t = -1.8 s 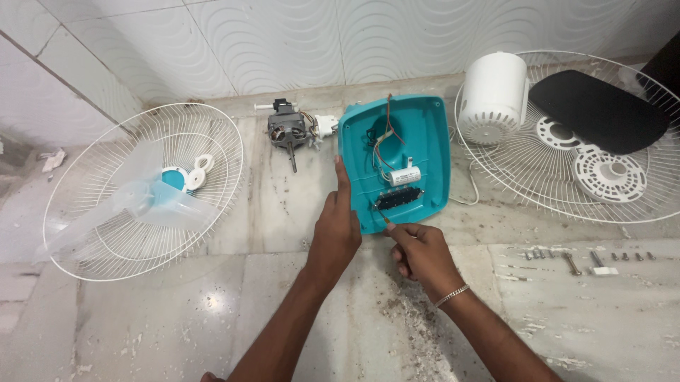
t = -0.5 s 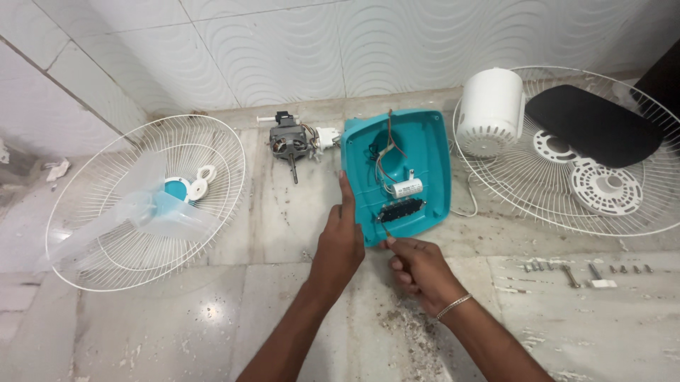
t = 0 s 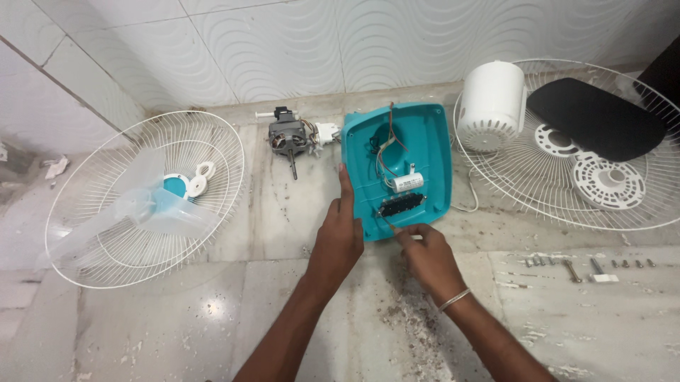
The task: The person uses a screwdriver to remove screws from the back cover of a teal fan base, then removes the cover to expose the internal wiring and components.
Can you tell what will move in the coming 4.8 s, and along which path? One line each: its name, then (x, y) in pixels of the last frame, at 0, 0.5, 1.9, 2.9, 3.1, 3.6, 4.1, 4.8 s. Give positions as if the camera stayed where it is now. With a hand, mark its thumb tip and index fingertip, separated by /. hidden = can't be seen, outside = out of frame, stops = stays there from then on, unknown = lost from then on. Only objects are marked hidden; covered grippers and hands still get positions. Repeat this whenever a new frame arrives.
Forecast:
right hand: (400, 230)/(397, 236) (400, 235)/(389, 241) (403, 233)/(391, 237) (397, 232)/(397, 230) (396, 231)/(389, 241) (391, 238)/(396, 225) (395, 234)/(388, 243) (399, 232)/(407, 225)

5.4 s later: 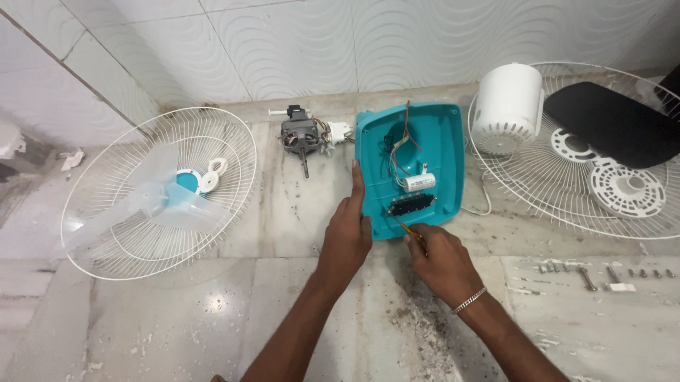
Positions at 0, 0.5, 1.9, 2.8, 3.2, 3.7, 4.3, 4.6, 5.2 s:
yellow-handled screwdriver: (410, 232) (402, 229) (409, 230) (411, 227) (410, 225) (409, 225) (406, 229) (405, 229) (421, 209)
right hand: (407, 238)/(411, 229) (407, 244)/(405, 230) (403, 242)/(412, 227) (412, 231)/(415, 229) (415, 230)/(417, 231) (417, 227)/(413, 238) (410, 233)/(409, 239) (407, 235)/(411, 237) (427, 218)/(421, 225)

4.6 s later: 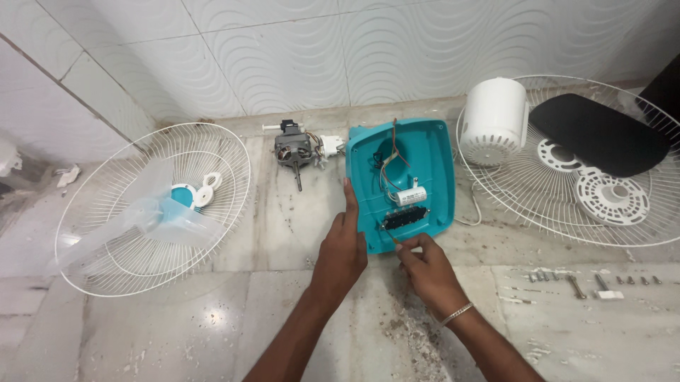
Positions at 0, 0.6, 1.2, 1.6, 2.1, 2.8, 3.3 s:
yellow-handled screwdriver: (396, 241) (410, 220) (401, 239) stops
right hand: (398, 247)/(403, 249) (417, 229)/(412, 236) (410, 243)/(401, 254) (409, 240)/(398, 253) (399, 241)/(401, 250) (399, 240)/(405, 240) (400, 244)/(405, 242)

